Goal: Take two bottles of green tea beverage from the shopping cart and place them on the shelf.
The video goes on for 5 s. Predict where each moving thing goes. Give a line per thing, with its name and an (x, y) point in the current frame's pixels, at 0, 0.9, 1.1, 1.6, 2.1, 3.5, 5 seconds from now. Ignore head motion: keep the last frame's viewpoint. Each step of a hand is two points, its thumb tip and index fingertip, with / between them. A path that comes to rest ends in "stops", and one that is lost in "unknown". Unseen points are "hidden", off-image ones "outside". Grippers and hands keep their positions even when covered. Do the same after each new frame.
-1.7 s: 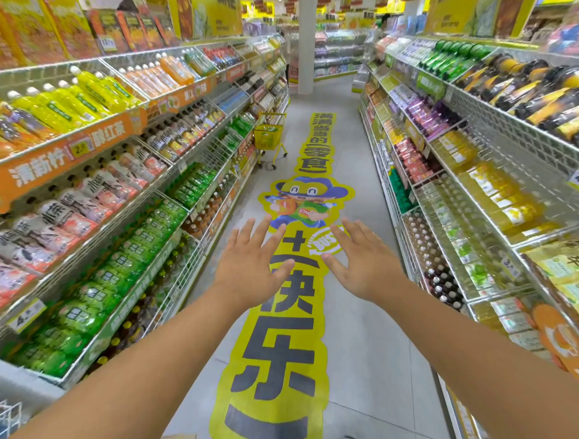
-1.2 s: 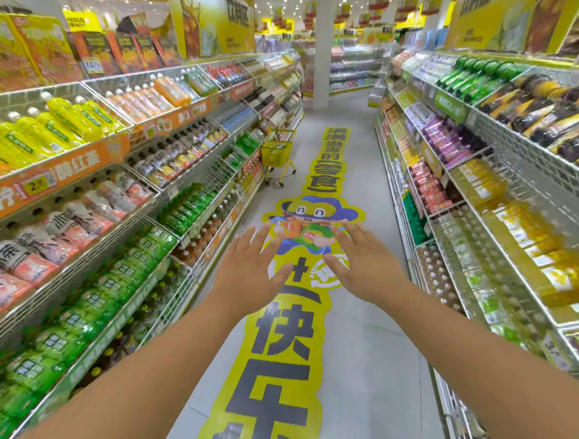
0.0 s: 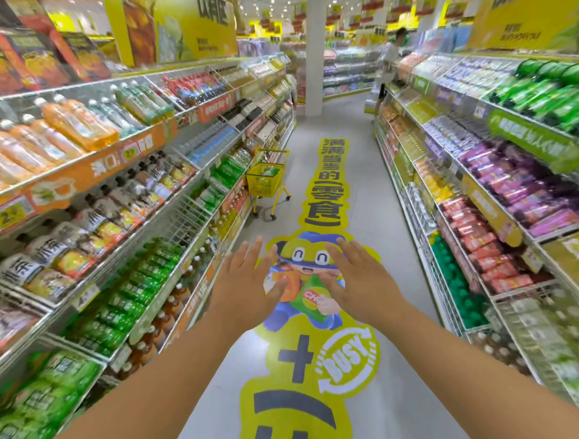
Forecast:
left hand: (284, 275)/(273, 246) (298, 155)/(291, 149) (298, 147)/(293, 140) (308, 126)/(302, 120) (304, 120)/(299, 115) (276, 114)/(269, 112) (267, 158)/(260, 162)
right hand: (322, 265)/(332, 252) (317, 152)/(322, 155) (316, 144)/(321, 141) (322, 122)/(324, 120) (315, 117)/(317, 116) (282, 110)/(278, 111) (268, 156)/(262, 157)

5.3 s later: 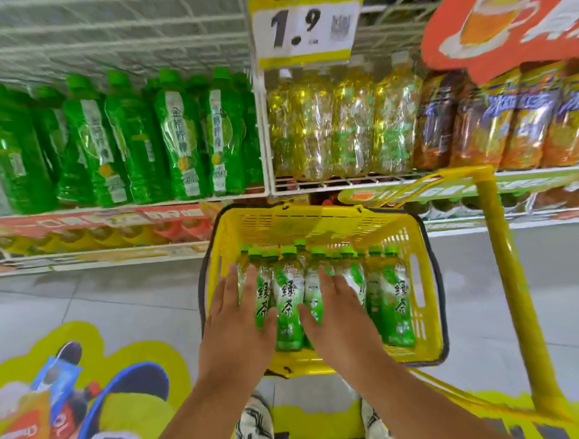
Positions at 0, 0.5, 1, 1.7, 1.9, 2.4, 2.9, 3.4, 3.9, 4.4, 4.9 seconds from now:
green tea bottle with green cap: (263, 294) (256, 289) (252, 288) (201, 251) (75, 228) hidden hidden hidden hidden hidden hidden
green tea bottle with green cap: (289, 299) (286, 288) (281, 288) (278, 245) (244, 217) hidden hidden hidden hidden hidden hidden
left hand: (276, 308)/(250, 264) (265, 301)/(230, 271) (269, 303)/(249, 301) (232, 279)/(208, 265) (154, 264)/(105, 234) unknown
right hand: (299, 301)/(322, 260) (277, 303)/(296, 291) (274, 301)/(294, 288) (267, 261)/(298, 230) (232, 244)/(285, 187) unknown

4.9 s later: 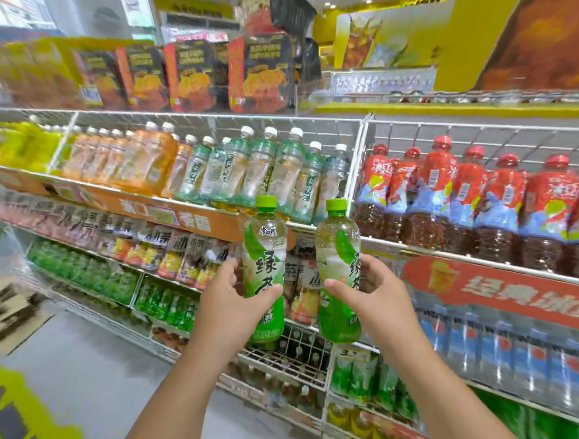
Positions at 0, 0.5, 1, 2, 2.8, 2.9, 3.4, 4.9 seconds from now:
green tea bottle with green cap: (265, 267) (246, 236) (223, 290) (268, 352) (283, 325) (285, 325) (286, 327) (262, 337)
green tea bottle with green cap: (338, 269) (296, 243) (258, 309) (290, 364) (300, 335) (299, 334) (299, 334) (270, 341)
left hand: (283, 279)/(243, 251) (254, 251)/(239, 230) (224, 311)/(219, 289) (272, 363)/(266, 351) (287, 335)/(278, 328) (288, 334)/(278, 326) (290, 337)/(279, 326) (256, 358)/(256, 331)
right hand: (325, 277)/(352, 249) (282, 253)/(304, 235) (242, 324)/(264, 309) (280, 365)/(292, 362) (293, 338)/(299, 334) (293, 338)/(300, 334) (290, 333)/(305, 329) (267, 361)/(289, 342)

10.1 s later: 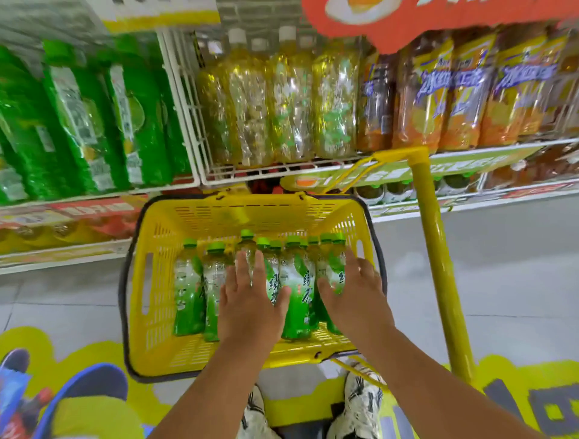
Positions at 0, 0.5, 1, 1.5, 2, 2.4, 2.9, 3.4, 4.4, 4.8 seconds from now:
green tea bottle with green cap: (268, 276) (265, 280) (257, 280) (249, 207) hidden hidden hidden hidden hidden hidden
green tea bottle with green cap: (337, 272) (338, 274) (337, 276) (372, 217) hidden hidden hidden hidden hidden hidden
left hand: (286, 282)/(254, 247) (278, 288)/(245, 272) (280, 281)/(250, 278) (272, 198)/(219, 166) unknown
right hand: (320, 277)/(348, 245) (321, 287)/(350, 271) (323, 289)/(345, 272) (350, 240)/(375, 195) unknown

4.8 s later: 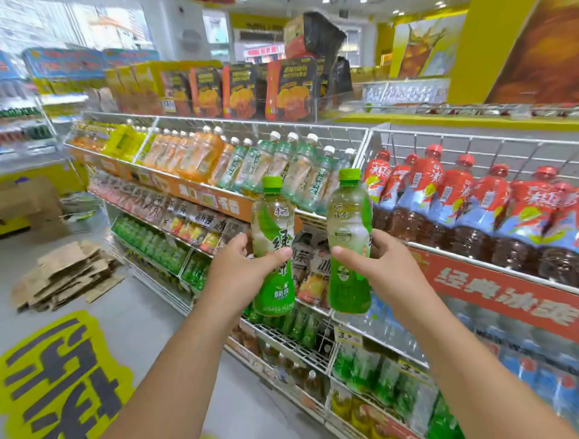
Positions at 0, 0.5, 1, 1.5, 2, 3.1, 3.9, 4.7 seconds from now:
green tea bottle with green cap: (273, 245) (223, 204) (227, 227) (242, 297) (266, 329) (313, 323) (318, 325) (319, 327)
green tea bottle with green cap: (349, 241) (263, 214) (258, 236) (260, 305) (280, 335) (322, 326) stops
left hand: (291, 249)/(272, 240) (234, 209)/(230, 206) (238, 235)/(236, 229) (246, 312)/(249, 300) (270, 340)/(272, 330) (320, 327)/(312, 320) (325, 334)/(316, 327) (307, 335)/(308, 319)
right hand: (333, 252)/(340, 238) (254, 219)/(273, 213) (256, 240)/(270, 237) (256, 321)/(265, 313) (277, 345)/(283, 341) (319, 329)/(326, 330) (322, 331)/(334, 332) (316, 341)/(331, 336)

